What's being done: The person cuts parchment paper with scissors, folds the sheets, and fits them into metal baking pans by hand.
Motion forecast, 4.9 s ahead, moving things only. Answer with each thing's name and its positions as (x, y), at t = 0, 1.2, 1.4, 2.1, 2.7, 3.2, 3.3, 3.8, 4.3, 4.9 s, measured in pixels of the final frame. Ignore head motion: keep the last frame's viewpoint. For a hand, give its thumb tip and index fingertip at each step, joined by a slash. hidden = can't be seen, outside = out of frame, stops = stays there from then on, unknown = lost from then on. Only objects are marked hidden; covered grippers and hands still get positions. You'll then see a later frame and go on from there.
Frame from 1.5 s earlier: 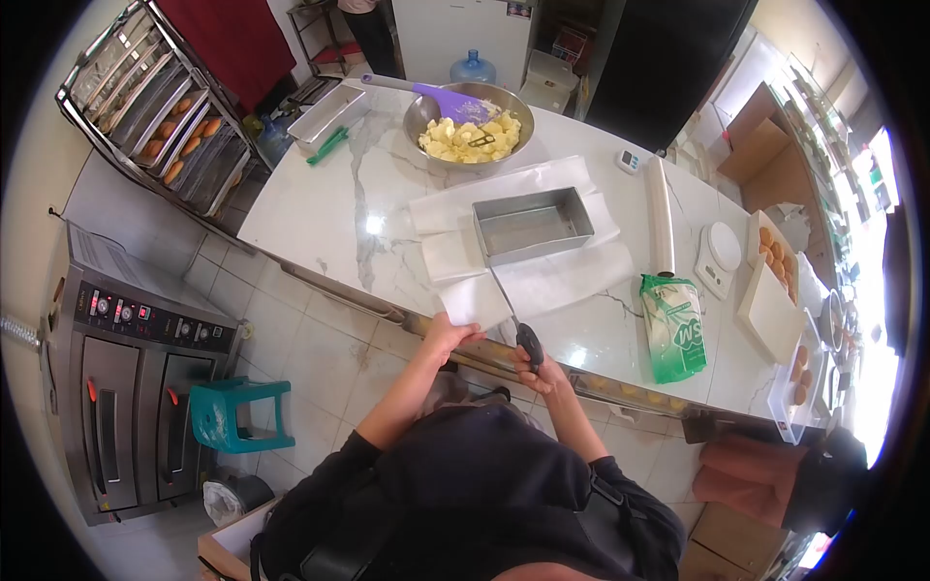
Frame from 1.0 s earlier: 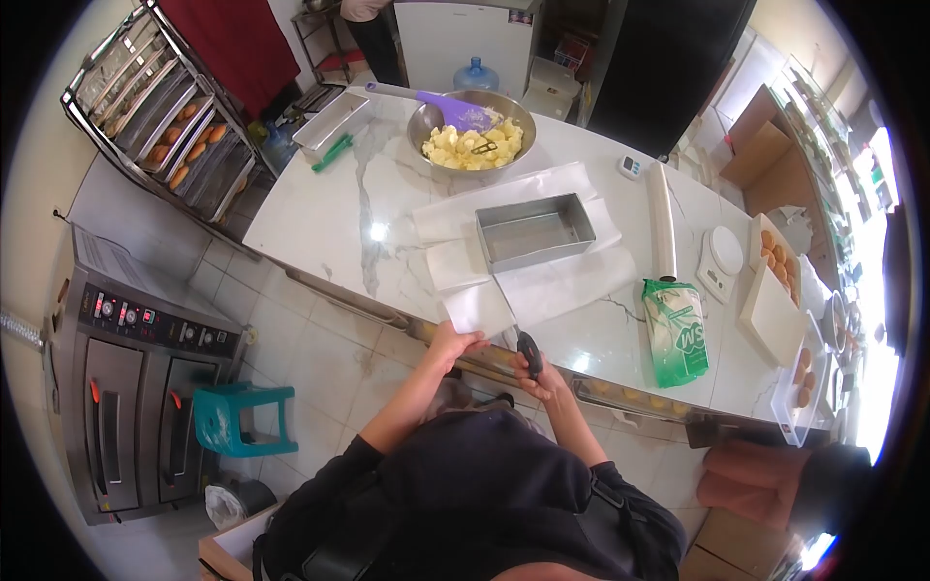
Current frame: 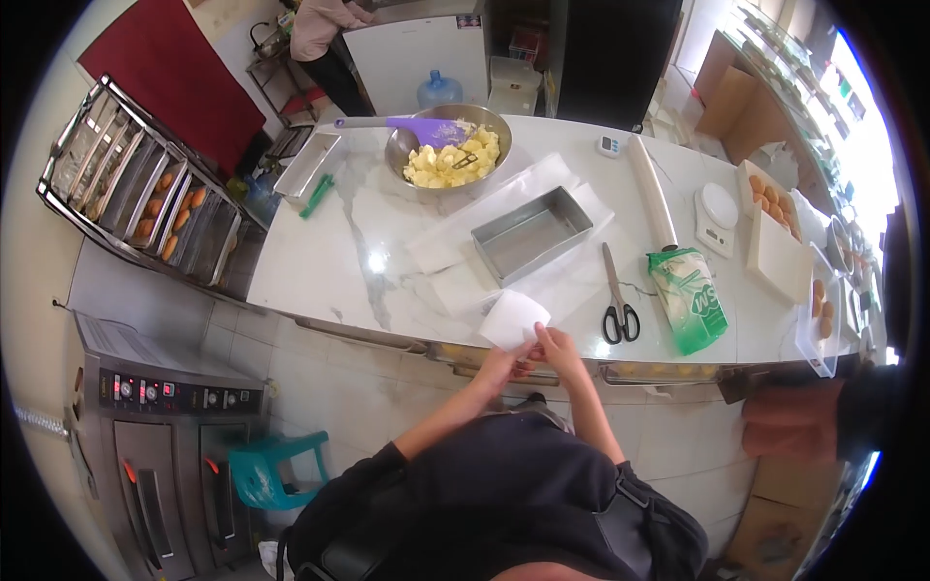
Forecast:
black-handled scissors: (616, 296) (616, 296) (616, 296) (614, 302) (602, 266) (646, 334) (653, 361) (599, 347) (626, 268) (644, 362)
dark metal loaf pan: (532, 235) (532, 235) (532, 235) (526, 240) (527, 275) (532, 283) (532, 285) (532, 285) (518, 265) (531, 264)
large parchment sheet: (516, 247) (516, 248) (523, 243) (516, 245) (528, 283) (526, 299) (528, 300) (527, 297) (520, 286) (523, 284)
small parchment piece: (514, 321) (585, 301) (654, 251) (646, 191) stops
left hand: (529, 343)/(533, 344) (491, 306)/(490, 292) (464, 266)/(456, 249) (464, 238)/(456, 233) (479, 343)/(479, 344) (504, 364)/(501, 359) (503, 364)/(502, 359) (503, 353)/(500, 352) (552, 353)/(547, 354) (557, 358)/(550, 353)
right hand: (534, 331)/(535, 333) (593, 311)/(594, 315) (656, 261)/(656, 268) (616, 337)/(622, 341) (592, 293)/(594, 299) (631, 344)/(632, 341) (629, 365)/(626, 363) (593, 374)/(598, 372) (625, 289)/(635, 292) (621, 366)/(616, 374)

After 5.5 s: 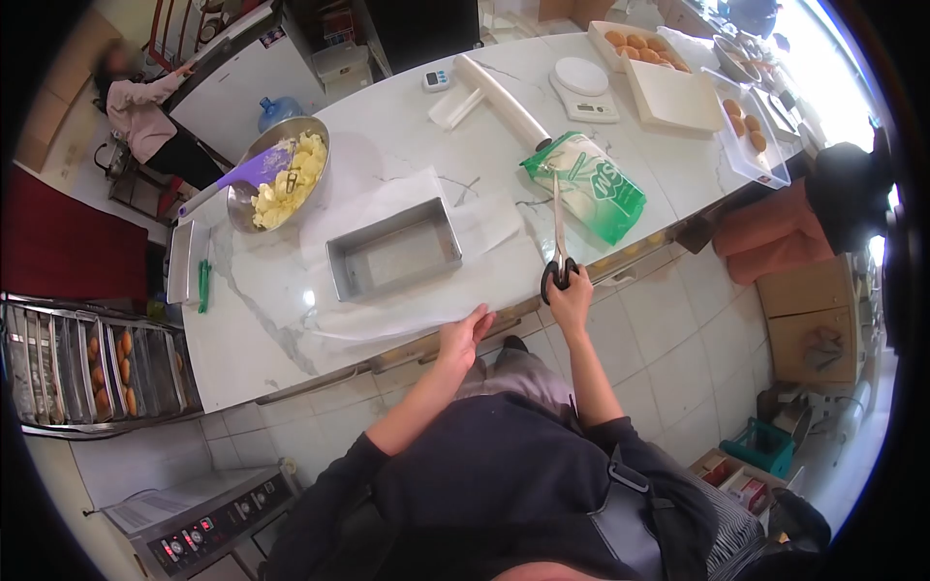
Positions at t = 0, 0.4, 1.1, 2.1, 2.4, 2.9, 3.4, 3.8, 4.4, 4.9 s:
black-handled scissors: (559, 247) (554, 237) (580, 258) (511, 322) (510, 323) (507, 317) (500, 309) (498, 306) (507, 317) (526, 246)
left hand: (483, 307)/(478, 304) (481, 303)/(476, 303) (481, 302)/(474, 299) (484, 300)/(476, 295) (484, 299)/(477, 296) (479, 296)/(473, 293) (482, 297)/(474, 294) (484, 298)/(477, 295) (483, 298)/(475, 293) (502, 301)/(487, 273)
right hand: (551, 275)/(562, 285) (549, 264)/(561, 272) (563, 284)/(566, 284) (534, 342)/(532, 366) (525, 345)/(530, 363) (518, 340)/(524, 358) (508, 333)/(513, 346) (501, 332)/(510, 344) (517, 349)/(524, 360) (542, 275)/(545, 263)

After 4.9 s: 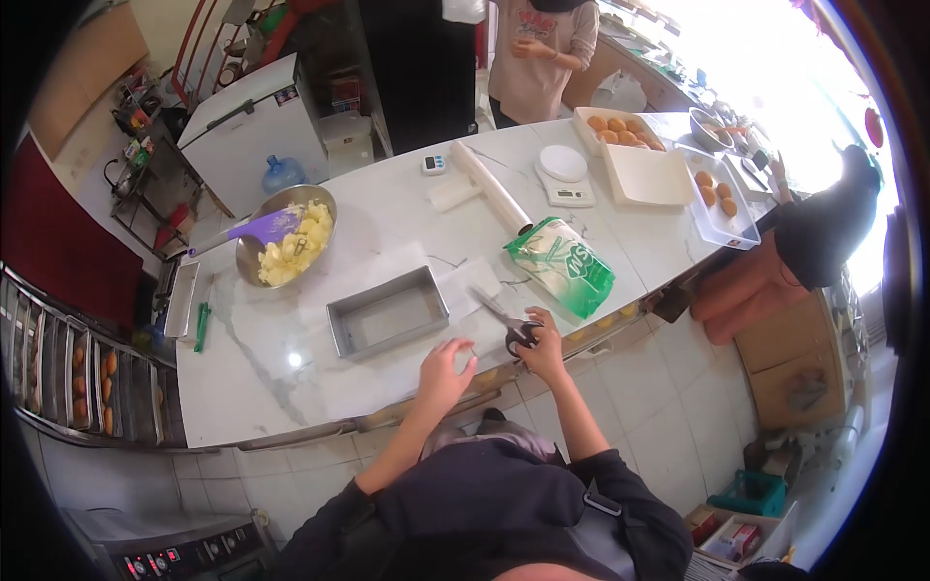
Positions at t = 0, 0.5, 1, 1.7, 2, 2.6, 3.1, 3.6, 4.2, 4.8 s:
black-handled scissors: (506, 320) (486, 315) (534, 256) (491, 264) (500, 257) (504, 265) (446, 294) (484, 315) (491, 286) (472, 296)
dark metal loaf pan: (387, 312) (387, 312) (387, 312) (387, 312) (387, 312) (387, 312) (358, 316) (360, 317) (378, 317) (378, 317)
large parchment sheet: (392, 324) (394, 322) (392, 322) (380, 322) (374, 321) (374, 336) (368, 329) (365, 329) (383, 328) (387, 333)
small parchment piece: (490, 336) (489, 331) (508, 264) (501, 258) (485, 268) stops
left hand: (483, 366)/(471, 342) (488, 349)/(472, 315) (478, 340)/(473, 323) (462, 322)/(455, 308) (452, 320)/(450, 314) (396, 358)/(385, 346) (316, 372)/(298, 368) (343, 397)/(337, 392) (358, 376)/(326, 369) (343, 373)/(331, 375)
right hand: (519, 346)/(522, 335) (504, 342)/(512, 332) (534, 287)/(545, 287) (498, 289)/(508, 276) (502, 287)/(514, 275) (502, 285)/(514, 274) (435, 316)/(436, 318) (474, 341)/(487, 345) (495, 310)/(511, 297) (462, 315)/(469, 315)

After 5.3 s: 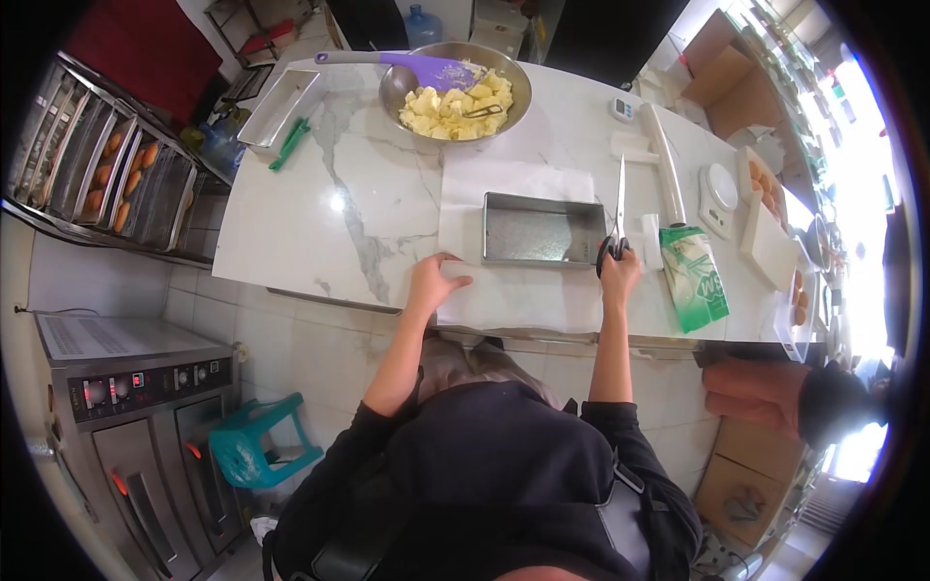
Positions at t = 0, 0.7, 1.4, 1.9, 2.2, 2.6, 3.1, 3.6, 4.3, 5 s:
black-handled scissors: (618, 228) (620, 223) (619, 222) (619, 223) (648, 273) (545, 387) (520, 391) (508, 356) (499, 346) (504, 344)
left hand: (474, 272)/(455, 266) (462, 272)/(447, 263) (456, 287)/(452, 280) (460, 295)/(455, 287) (461, 295)/(456, 289) (470, 310)/(466, 300) stops
right hand: (605, 243)/(611, 259) (606, 242)/(611, 254) (607, 242)/(613, 256) (606, 239)/(613, 253) (624, 284)/(620, 288) (568, 422)/(543, 430) (514, 425)/(521, 438) (530, 390)/(505, 410) (508, 373)/(497, 397) (511, 369)/(503, 398)

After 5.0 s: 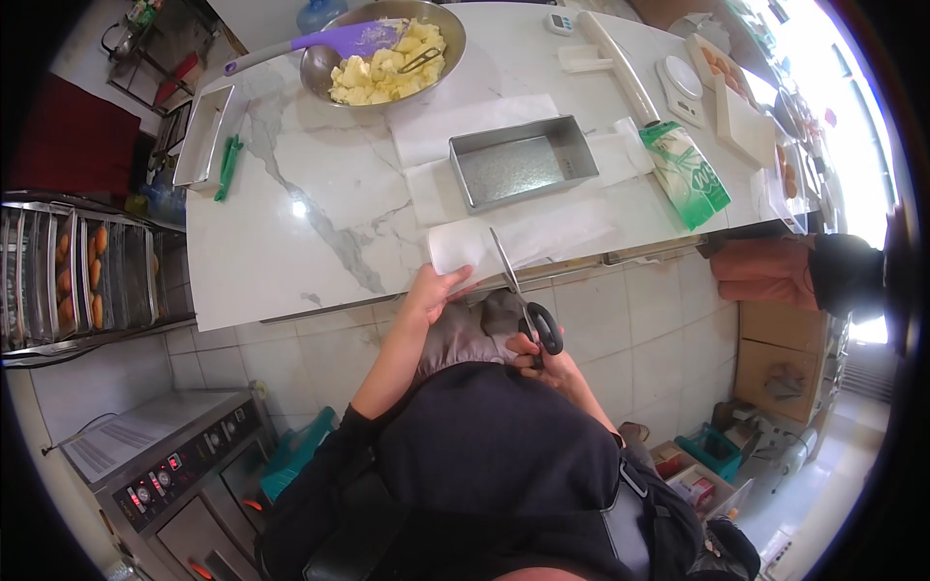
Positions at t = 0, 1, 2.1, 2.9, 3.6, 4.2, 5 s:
black-handled scissors: (519, 295) (511, 287) (507, 282) (474, 225) (668, 197) (683, 243) (727, 259)
small parchment piece: (586, 60) (586, 60) (586, 60) (586, 60) (586, 60) (592, 63) (603, 84)
small parchment piece: (461, 247) (459, 247) (456, 251) (474, 265) (583, 134) (591, 60) (592, 80)
left hand: (470, 267)/(469, 258) (472, 265)/(471, 256) (471, 270)/(467, 258) (465, 291)/(471, 255) (574, 136)/(553, 130) (575, 55)/(581, 45) (629, 128)/(619, 119)
right hand: (535, 319)/(536, 351) (517, 323)/(525, 329) (516, 308)/(516, 325) (503, 248)/(511, 240) (656, 240)/(657, 237) (675, 273)/(674, 269) (710, 275)/(710, 271)

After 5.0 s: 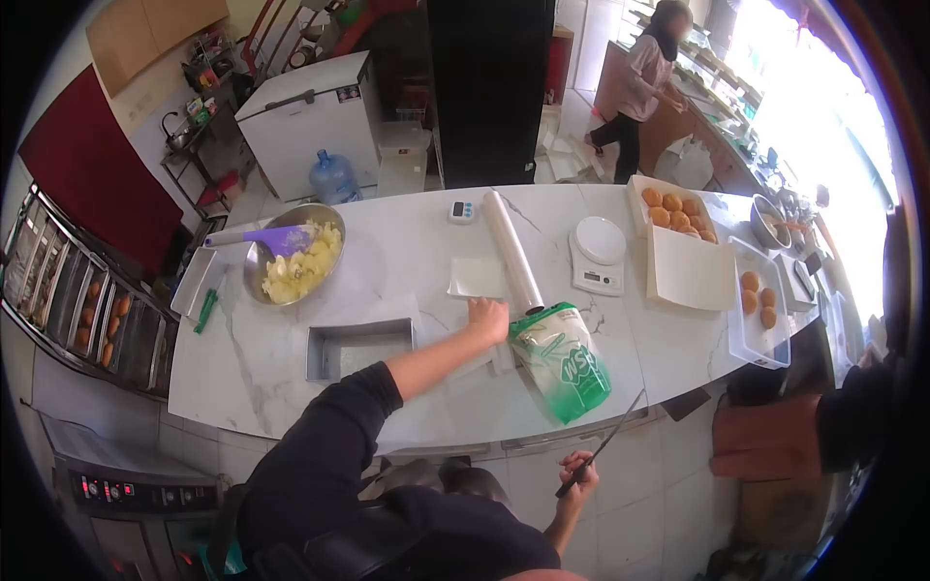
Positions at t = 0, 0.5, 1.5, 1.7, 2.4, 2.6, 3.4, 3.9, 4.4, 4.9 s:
black-handled scissors: (594, 455) (583, 443) (447, 351) (440, 340) (510, 366) (553, 356) (481, 349) (454, 410) (443, 400) (443, 400)
dark metal loaf pan: (360, 350) (360, 350) (365, 353) (375, 354) (412, 371) (448, 350) (430, 323) stops
large parchment sheet: (407, 389) (407, 389) (407, 389) (395, 378) (410, 369) (386, 387) (335, 399) (320, 398) stops
small parchment piece: (498, 346) (492, 323) (469, 260) stops
left hand: (503, 319)/(495, 310) (488, 301)/(487, 284) (287, 348)/(291, 330) (308, 343)/(308, 323) (328, 360)/(324, 343) (306, 403)/(305, 388) (344, 451)/(345, 447) (355, 431)/(351, 426) (331, 430)/(333, 424) (313, 430)/(323, 430)
right hand: (561, 474)/(568, 469) (554, 465)/(559, 460) (413, 362)/(420, 373) (414, 358)/(421, 368) (470, 373)/(468, 376) (510, 359)/(511, 356) (455, 374)/(464, 381) (459, 437)/(469, 424) (358, 409)/(370, 406) (348, 408)/(355, 386)

